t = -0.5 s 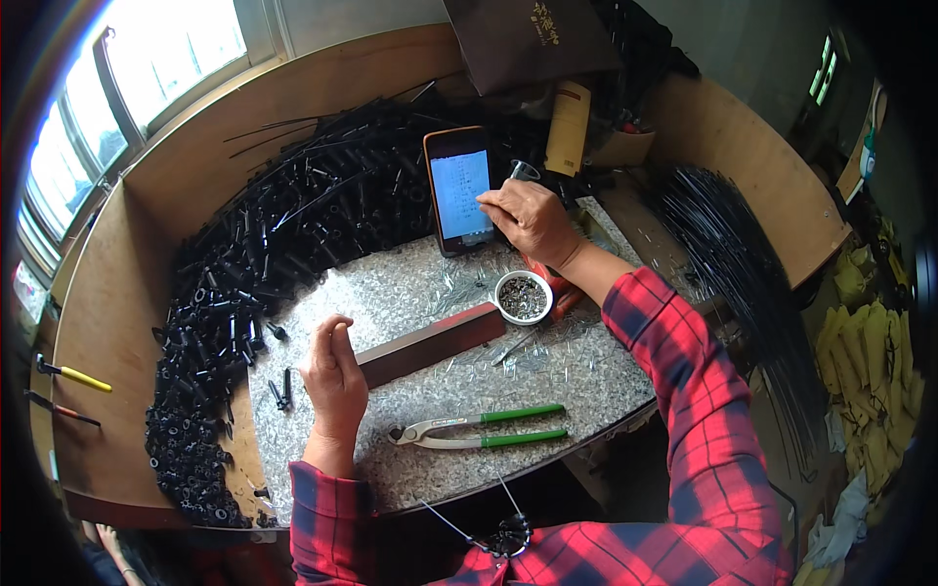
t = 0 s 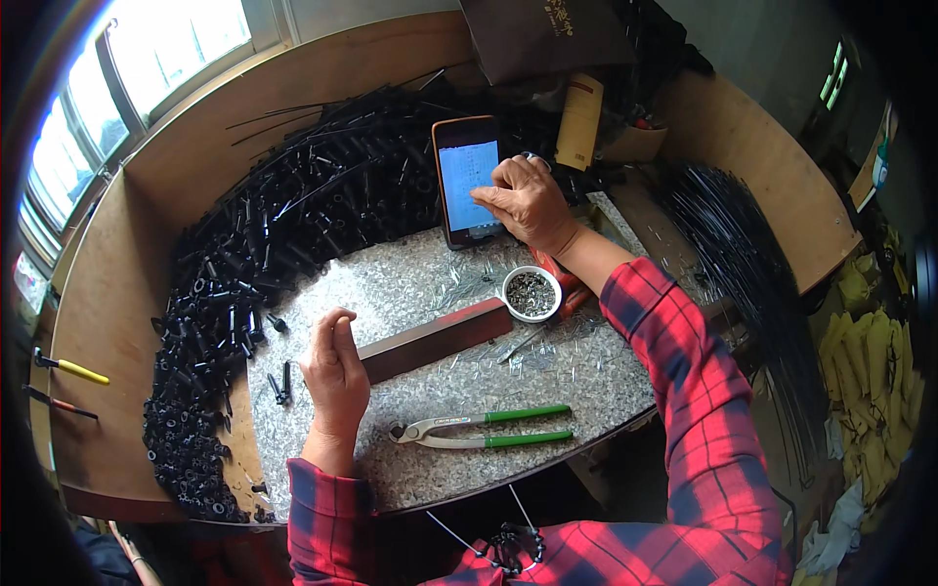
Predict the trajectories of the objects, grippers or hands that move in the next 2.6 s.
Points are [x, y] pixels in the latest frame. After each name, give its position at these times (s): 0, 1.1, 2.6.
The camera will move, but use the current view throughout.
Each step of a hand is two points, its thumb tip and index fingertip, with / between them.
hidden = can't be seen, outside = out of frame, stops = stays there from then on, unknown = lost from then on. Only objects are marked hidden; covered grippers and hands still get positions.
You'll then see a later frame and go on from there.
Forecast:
right hand: [482, 205]/[479, 196] [482, 204]/[470, 188] [496, 194]/[484, 177]

